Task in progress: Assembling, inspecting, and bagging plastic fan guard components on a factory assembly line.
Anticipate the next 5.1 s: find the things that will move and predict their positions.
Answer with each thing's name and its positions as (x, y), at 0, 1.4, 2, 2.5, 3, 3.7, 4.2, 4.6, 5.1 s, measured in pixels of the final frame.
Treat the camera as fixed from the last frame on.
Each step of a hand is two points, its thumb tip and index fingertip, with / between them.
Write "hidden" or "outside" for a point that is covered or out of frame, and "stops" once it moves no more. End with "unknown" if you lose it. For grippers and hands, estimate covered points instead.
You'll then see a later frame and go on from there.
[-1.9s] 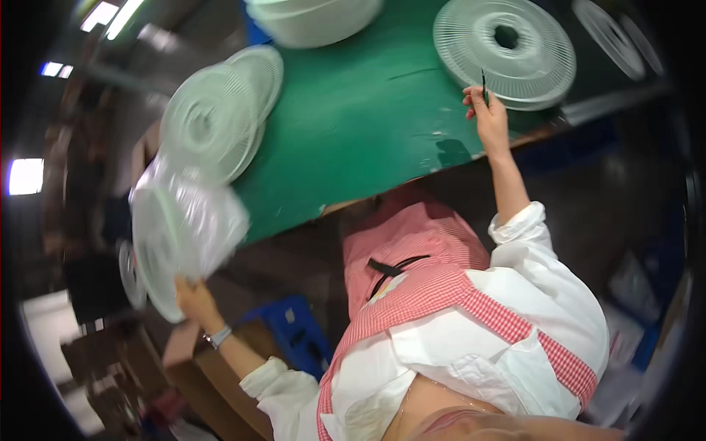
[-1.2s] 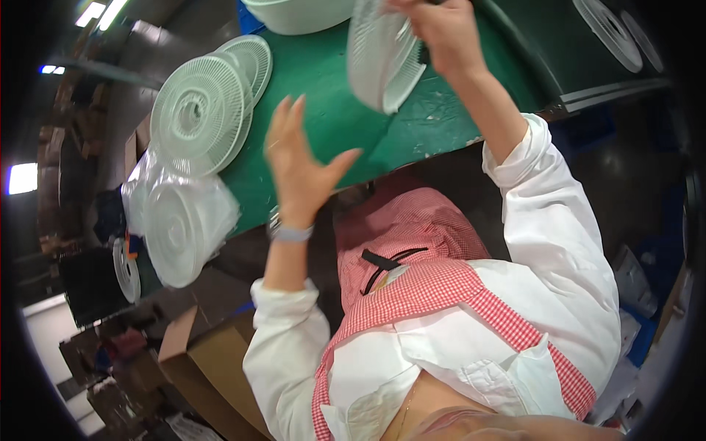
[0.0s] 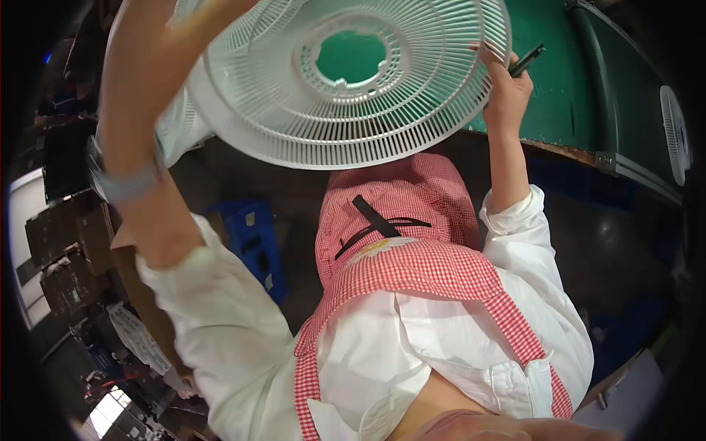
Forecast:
white plastic fan guard: (351, 61) (320, 103) (322, 101) stops
dark green utility knife: (525, 62) (351, 152) (347, 151) (343, 143) (351, 153) (350, 139) (353, 150) (349, 142) (358, 150)
left hand: (250, 10)/outside (309, 143)/(251, 127) (281, 122)/(253, 123) (307, 128)/(256, 122) (307, 129)/(260, 122) (287, 128)/(266, 116) (291, 126)/(276, 122) (289, 126)/(276, 118) (282, 127)/(276, 120)
right hand: (482, 52)/(481, 43) (357, 153)/(366, 145) (360, 153)/(369, 145) (356, 144)/(364, 138) (363, 156)/(370, 145) (363, 139)/(370, 134) (366, 154)/(374, 147) (361, 146)/(368, 141) (370, 156)/(380, 148)

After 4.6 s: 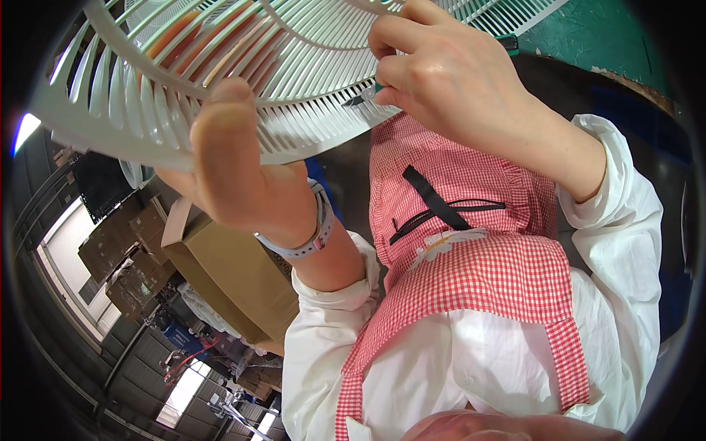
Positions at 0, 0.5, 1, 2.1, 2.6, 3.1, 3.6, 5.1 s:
dark green utility knife: (379, 88) (396, 98) (385, 82) (390, 83) (406, 96) (396, 81) (412, 95) (410, 86)
left hand: (270, 91)/(240, 88) (258, 95)/(240, 92) (331, 93)/(224, 94) (272, 89)/(247, 90) (277, 89)/(214, 95) (319, 92)/(222, 93) (262, 94)/(236, 88) (287, 78)/(241, 87)
right hand: (399, 92)/(408, 83) (416, 104)/(429, 91) (405, 89)/(416, 78) (412, 86)/(426, 78) (426, 100)/(436, 86) (418, 86)/(430, 76) (432, 93)/(447, 87) (429, 88)/(445, 82)

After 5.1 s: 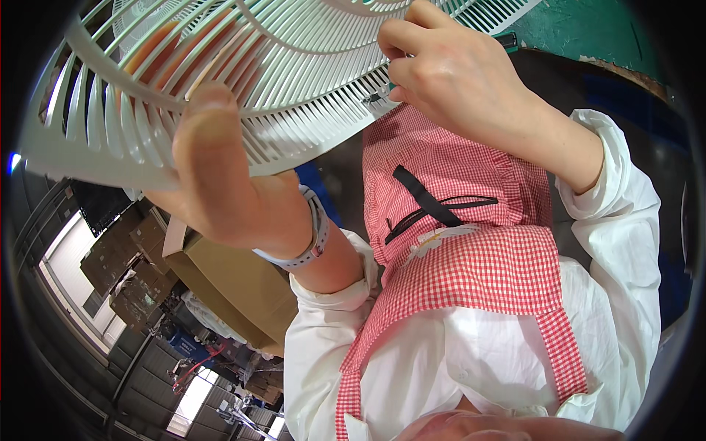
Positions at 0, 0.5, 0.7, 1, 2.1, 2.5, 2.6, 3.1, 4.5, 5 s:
white plastic fan guard: (303, 37) (306, 38) (306, 37) (307, 34) (308, 33) (312, 37) (308, 37) outside (137, 146) (137, 146)
white plastic fan guard: hidden hidden hidden hidden hidden hidden hidden hidden (147, 3) (387, 26)
dark green utility knife: (393, 88) (382, 77) (398, 80) (404, 92) (410, 91) (402, 86) (398, 86) (589, 43) hidden (596, 28)
left hand: (268, 92)/(225, 104) (255, 91)/(224, 99) (253, 94)/(222, 98) (252, 100)/(226, 103) (260, 85)/(211, 94) (262, 89)/(220, 101) (259, 89)/(221, 102) (225, 90)/(184, 80) (151, 141)/(148, 127) (286, 115)/(256, 86)
right hand: (412, 89)/(428, 82) (406, 82)/(415, 73) (420, 82)/(430, 73) (426, 91)/(439, 84) (433, 88)/(443, 81) (421, 84)/(429, 78) (419, 84)/(427, 77) (573, 12)/(562, 3) outside (563, 8)/(552, 0)

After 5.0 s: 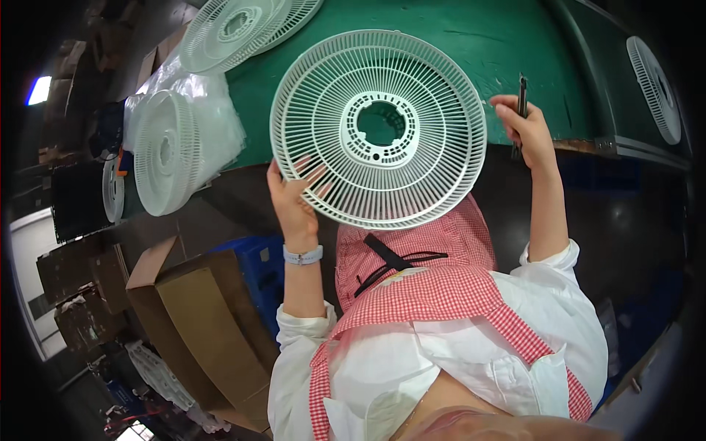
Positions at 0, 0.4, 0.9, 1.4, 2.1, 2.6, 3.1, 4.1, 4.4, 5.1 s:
white plastic fan guard: (378, 126) (325, 113) (352, 95) (318, 87) (308, 131) (313, 127) (316, 127) (330, 105) (327, 110) (324, 118)
dark green utility knife: (520, 116) (504, 55) (517, 30) (448, 93) (361, 181) (359, 179) (352, 171) (417, 155) (435, 152) (362, 172)
left hand: (299, 177)/(278, 150) (216, 61)/(217, 11) (272, 45)/outside (236, 170)/(232, 162) (294, 173)/(255, 182) (293, 154)/(269, 163) (270, 153)/(262, 162) (260, 153)/(210, 117) (259, 146)/(232, 115) (265, 149)/(248, 122)
right hand: (496, 108)/(491, 103) (472, 49)/(466, 31) (466, 19)/(464, 18) (444, 85)/(442, 53) (369, 181)/(373, 174) (368, 176)/(374, 171) (362, 169)/(368, 164) (482, 133)/(494, 126) (435, 158)/(437, 144) (368, 171)/(372, 161)

